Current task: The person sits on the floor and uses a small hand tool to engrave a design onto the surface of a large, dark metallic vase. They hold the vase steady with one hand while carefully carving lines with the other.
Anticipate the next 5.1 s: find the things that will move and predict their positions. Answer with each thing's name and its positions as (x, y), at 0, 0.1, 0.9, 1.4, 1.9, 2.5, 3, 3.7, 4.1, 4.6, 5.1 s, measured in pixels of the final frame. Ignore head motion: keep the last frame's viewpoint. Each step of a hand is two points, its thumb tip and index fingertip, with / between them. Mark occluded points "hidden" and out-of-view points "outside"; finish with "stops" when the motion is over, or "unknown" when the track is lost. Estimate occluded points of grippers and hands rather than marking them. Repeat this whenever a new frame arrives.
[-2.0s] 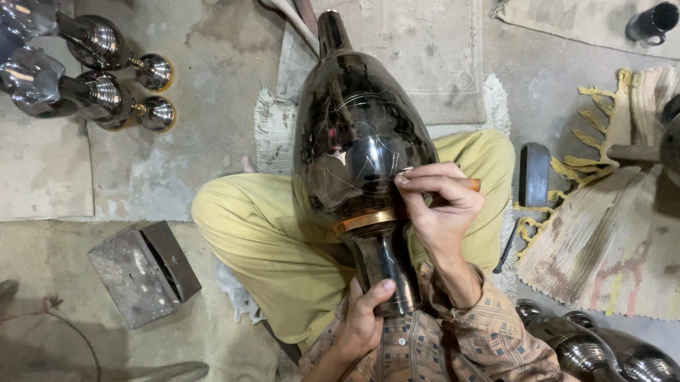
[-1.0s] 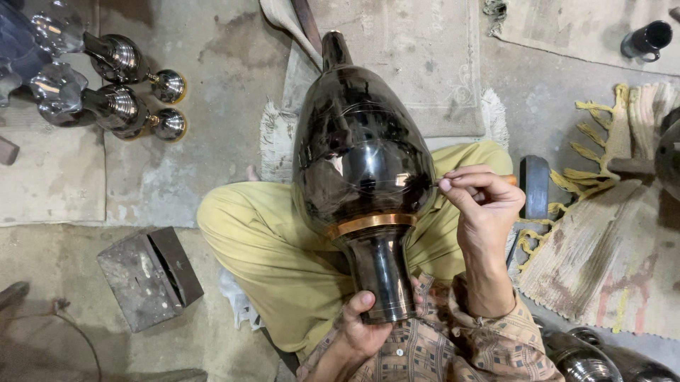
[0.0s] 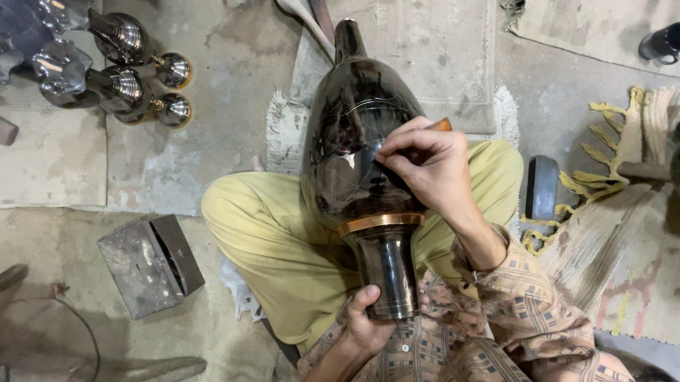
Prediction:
engraving tool with orange wooden handle: (431, 131) (430, 127) (431, 129) (436, 136) (442, 145) (441, 147) (449, 164) (474, 153) (475, 151) (472, 155) (473, 158)
left hand: (372, 288)/(410, 271) (371, 286)/(410, 270) (373, 284)/(406, 269) (374, 283)/(405, 269) (369, 283)/(404, 266) (370, 283)/(403, 267) (368, 283)/(402, 264) (370, 282)/(405, 262) (372, 282)/(404, 262) (378, 279)/(402, 268) (383, 279)/(403, 268)
right hand: (384, 156)/(382, 149) (381, 153)/(381, 146) (385, 153)/(380, 146) (389, 162)/(385, 156) (395, 169)/(391, 165) (394, 171)/(390, 168) (404, 184)/(399, 185) (416, 157)/(420, 155) (416, 150)/(421, 147) (413, 154)/(417, 155) (414, 155)/(418, 154)

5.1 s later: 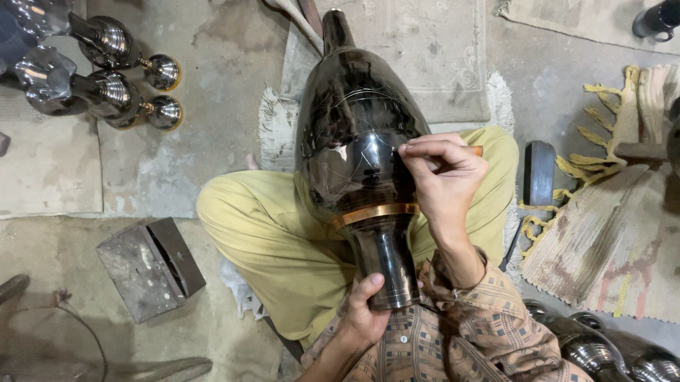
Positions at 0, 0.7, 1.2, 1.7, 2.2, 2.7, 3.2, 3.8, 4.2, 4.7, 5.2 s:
engraving tool with orange wooden handle: (464, 151) (462, 159) (464, 164) (462, 173) (458, 186) (456, 189) (425, 120) (427, 119) (422, 122) (429, 127) (436, 133)
right hand: (405, 151)/(408, 150) (403, 159)/(407, 160) (403, 161)/(407, 162) (402, 169)/(404, 172) (397, 180)/(402, 183) (399, 188)/(401, 189) (381, 148)/(377, 144) (380, 148)/(374, 143) (376, 152)/(372, 148) (381, 157)/(380, 153) (387, 161)/(385, 160)

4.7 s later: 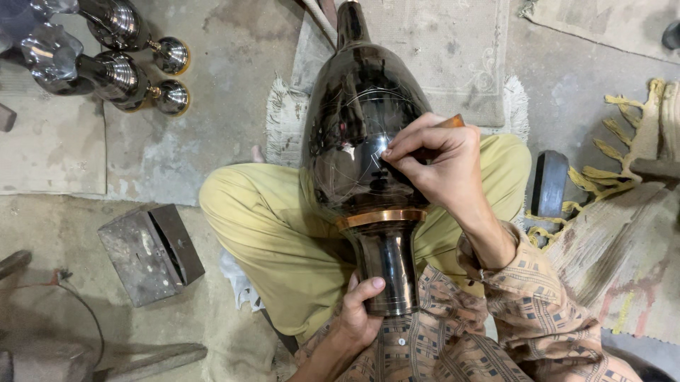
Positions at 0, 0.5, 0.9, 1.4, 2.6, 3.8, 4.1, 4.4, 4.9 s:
engraving tool with orange wooden handle: (444, 127) (451, 134) (455, 138) (459, 146) (483, 143) (481, 152) (483, 152) (483, 155) (480, 162)
right hand: (392, 155)/(391, 151) (397, 160)/(396, 158) (401, 164)/(401, 164) (407, 172)/(407, 174) (418, 142)/(424, 142) (415, 151)/(421, 154) (420, 147)/(424, 148) (419, 153)/(423, 154) (415, 160)/(420, 162)

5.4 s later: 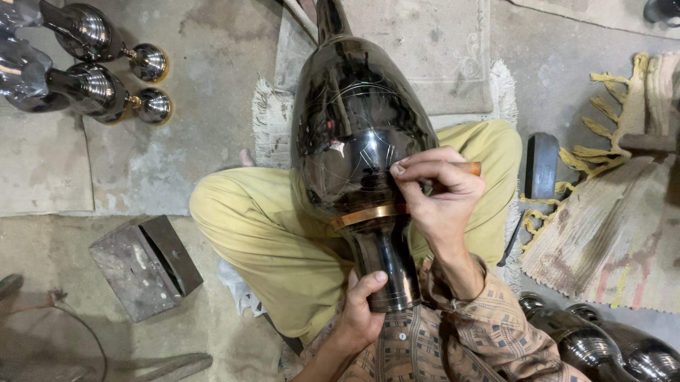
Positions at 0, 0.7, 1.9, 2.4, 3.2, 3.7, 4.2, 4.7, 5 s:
engraving tool with orange wooden handle: (462, 168) (466, 166) (444, 135) (423, 121) (424, 127) (427, 130) (433, 137) (437, 145) (440, 149)
left hand: (381, 274)/(391, 258) (380, 276)/(388, 255) (361, 281)/(398, 257) (375, 281)/(385, 256) (383, 284)/(390, 261) (380, 283)/(388, 259) stops
right hand: (398, 171)/(403, 174) (406, 172)/(414, 178) (392, 158)/(391, 150) (371, 149)/(369, 143) (375, 154)/(370, 149) (377, 158)/(375, 155) (382, 165)/(379, 164) (389, 171)/(385, 171) (394, 173)/(388, 176)

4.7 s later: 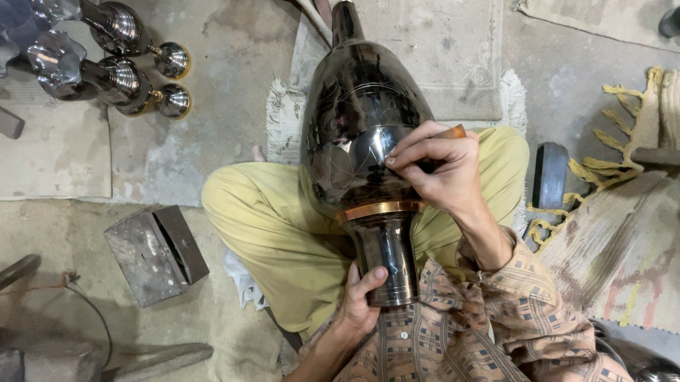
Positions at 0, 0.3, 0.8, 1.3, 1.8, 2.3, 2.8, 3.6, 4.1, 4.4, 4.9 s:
engraving tool with orange wooden handle: (446, 137) (449, 141) (454, 153) (454, 154) (478, 137) (480, 141) (479, 146) (477, 158) (474, 168) (471, 177) (466, 187)
right hand: (399, 162)/(394, 160) (403, 164)/(397, 165) (411, 175)/(403, 178) (412, 177)/(404, 179) (418, 139)/(422, 135) (418, 142)/(421, 139) (418, 146)/(420, 147) (416, 159)/(419, 160) (412, 163)/(417, 167) (411, 172)/(414, 174) (411, 184)/(412, 185)

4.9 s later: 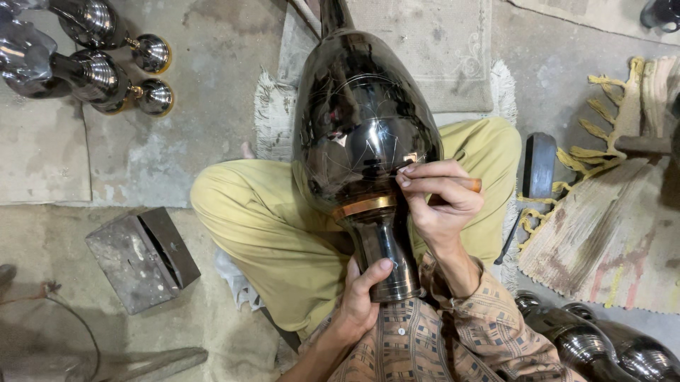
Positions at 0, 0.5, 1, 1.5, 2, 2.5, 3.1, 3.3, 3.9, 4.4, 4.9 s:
engraving tool with orange wooden handle: (462, 183) (445, 118) (440, 109) (441, 112) (448, 120) (452, 128) (458, 139) (459, 139) (471, 130) (473, 136) (471, 141)
right hand: (406, 181)/(407, 182) (394, 140)/(390, 136) (391, 136)/(384, 130) (394, 138)/(386, 136) (393, 146)/(392, 146) (396, 153)/(398, 154) (409, 163)/(404, 165) (410, 165)/(406, 167) (411, 135)/(414, 129) (410, 137)/(413, 138) (410, 143)/(411, 143)

